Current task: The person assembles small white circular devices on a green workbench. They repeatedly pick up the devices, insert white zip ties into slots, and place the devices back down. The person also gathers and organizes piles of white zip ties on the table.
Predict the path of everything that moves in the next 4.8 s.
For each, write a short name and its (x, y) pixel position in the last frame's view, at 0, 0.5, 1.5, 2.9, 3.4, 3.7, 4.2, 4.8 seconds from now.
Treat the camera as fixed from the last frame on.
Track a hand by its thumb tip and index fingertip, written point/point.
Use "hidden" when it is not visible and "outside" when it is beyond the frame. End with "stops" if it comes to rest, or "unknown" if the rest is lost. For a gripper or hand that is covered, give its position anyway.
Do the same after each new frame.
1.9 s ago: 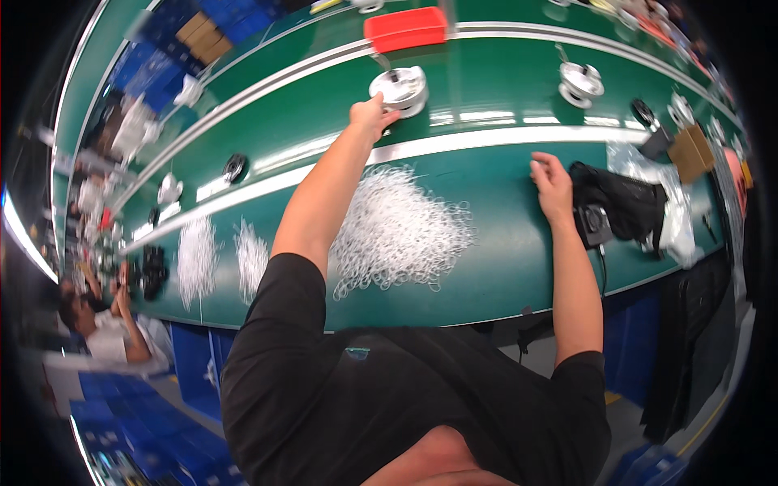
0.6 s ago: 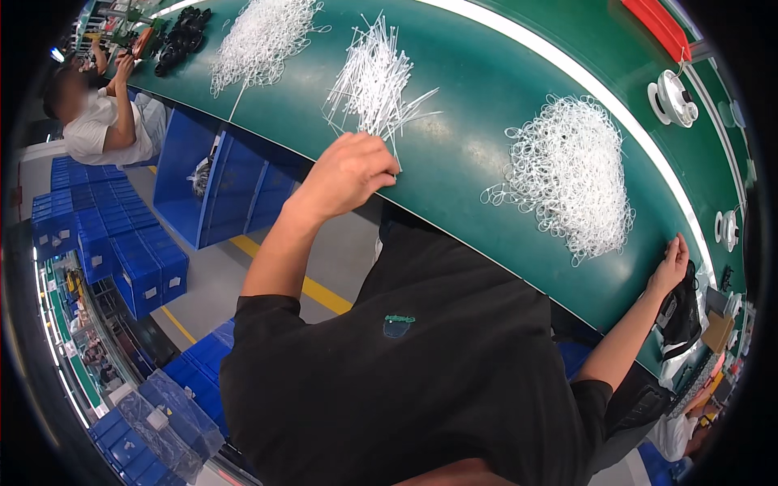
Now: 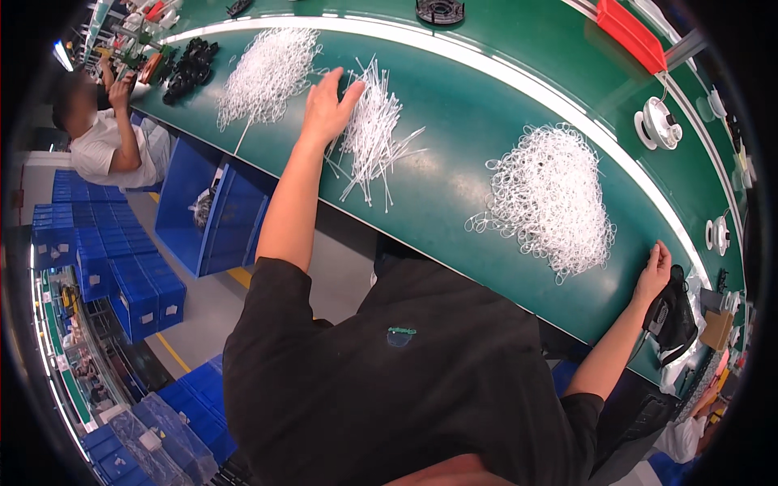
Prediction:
bunch of straight white zip ties: (372, 128) (387, 141) (432, 129) (454, 141) (469, 144) (464, 147) (495, 156) (495, 156)
white zip tie: hidden hidden hidden hidden hidden hidden (453, 109) (469, 87)
left hand: (358, 84)/(336, 69) (401, 91)/(399, 77) (432, 218)/(407, 154) (444, 117)/(436, 81) (440, 149)/(438, 108) (440, 158)/(440, 120) (454, 126)/(450, 118) (471, 73)/(471, 79)
right hand: (657, 245)/(658, 241) (653, 244)/(655, 240) (652, 245)/(653, 241) (648, 243)/(651, 239) (648, 243)/(651, 239) (649, 243)/(651, 239) (649, 243)/(651, 240) (671, 238)/(675, 231)

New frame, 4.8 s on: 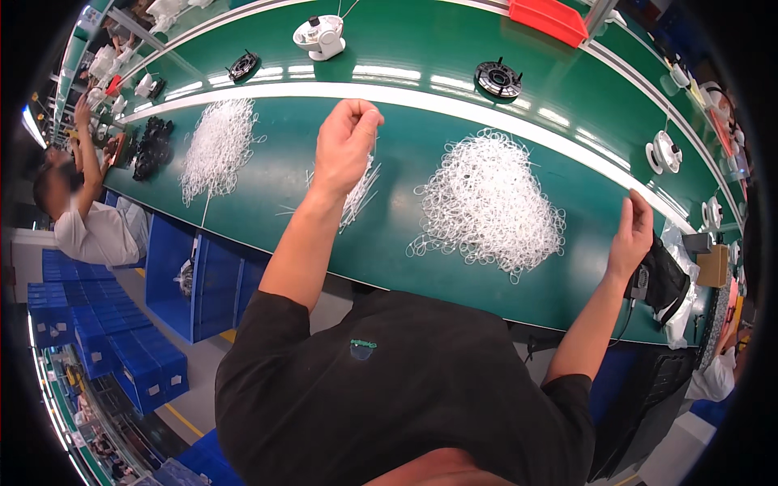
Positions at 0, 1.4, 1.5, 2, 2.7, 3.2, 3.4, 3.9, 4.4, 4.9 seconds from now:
white zip tie: (376, 128) (452, 182) (459, 187) (501, 183) hidden hidden hidden hidden hidden hidden
white zip tie: hidden hidden hidden hidden hidden (367, 137) (383, 148) (432, 173) (443, 166) (440, 164)
left hand: (374, 114)/(376, 120) (444, 181)/(443, 175) (452, 190)/(454, 183) (378, 156)/(371, 155) (371, 164)/(364, 163) (363, 122)/(362, 126) (371, 121)/(372, 124) (424, 161)/(421, 156) (435, 169)/(434, 162) (432, 166)/(431, 160)
right hand: (624, 200)/(626, 192) (464, 190)/(464, 185) (468, 192)/(469, 188) (498, 189)/(504, 184) (496, 194)/(502, 190) (477, 193)/(482, 187) (449, 191)/(456, 182) (443, 185)/(446, 176) (452, 172)/(458, 161) (450, 176)/(451, 172)

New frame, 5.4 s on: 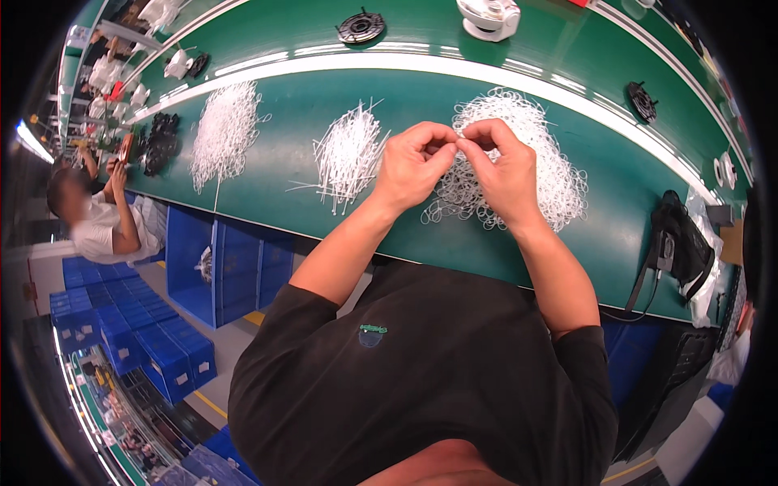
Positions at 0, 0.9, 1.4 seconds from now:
white zip tie: (458, 139) (508, 138) hidden
left hand: (453, 147)/(454, 142) (376, 132)/(370, 131) (373, 95)/(371, 100)
right hand: (465, 142)/(470, 136) (512, 142)/(516, 138) (499, 141)/(504, 133)

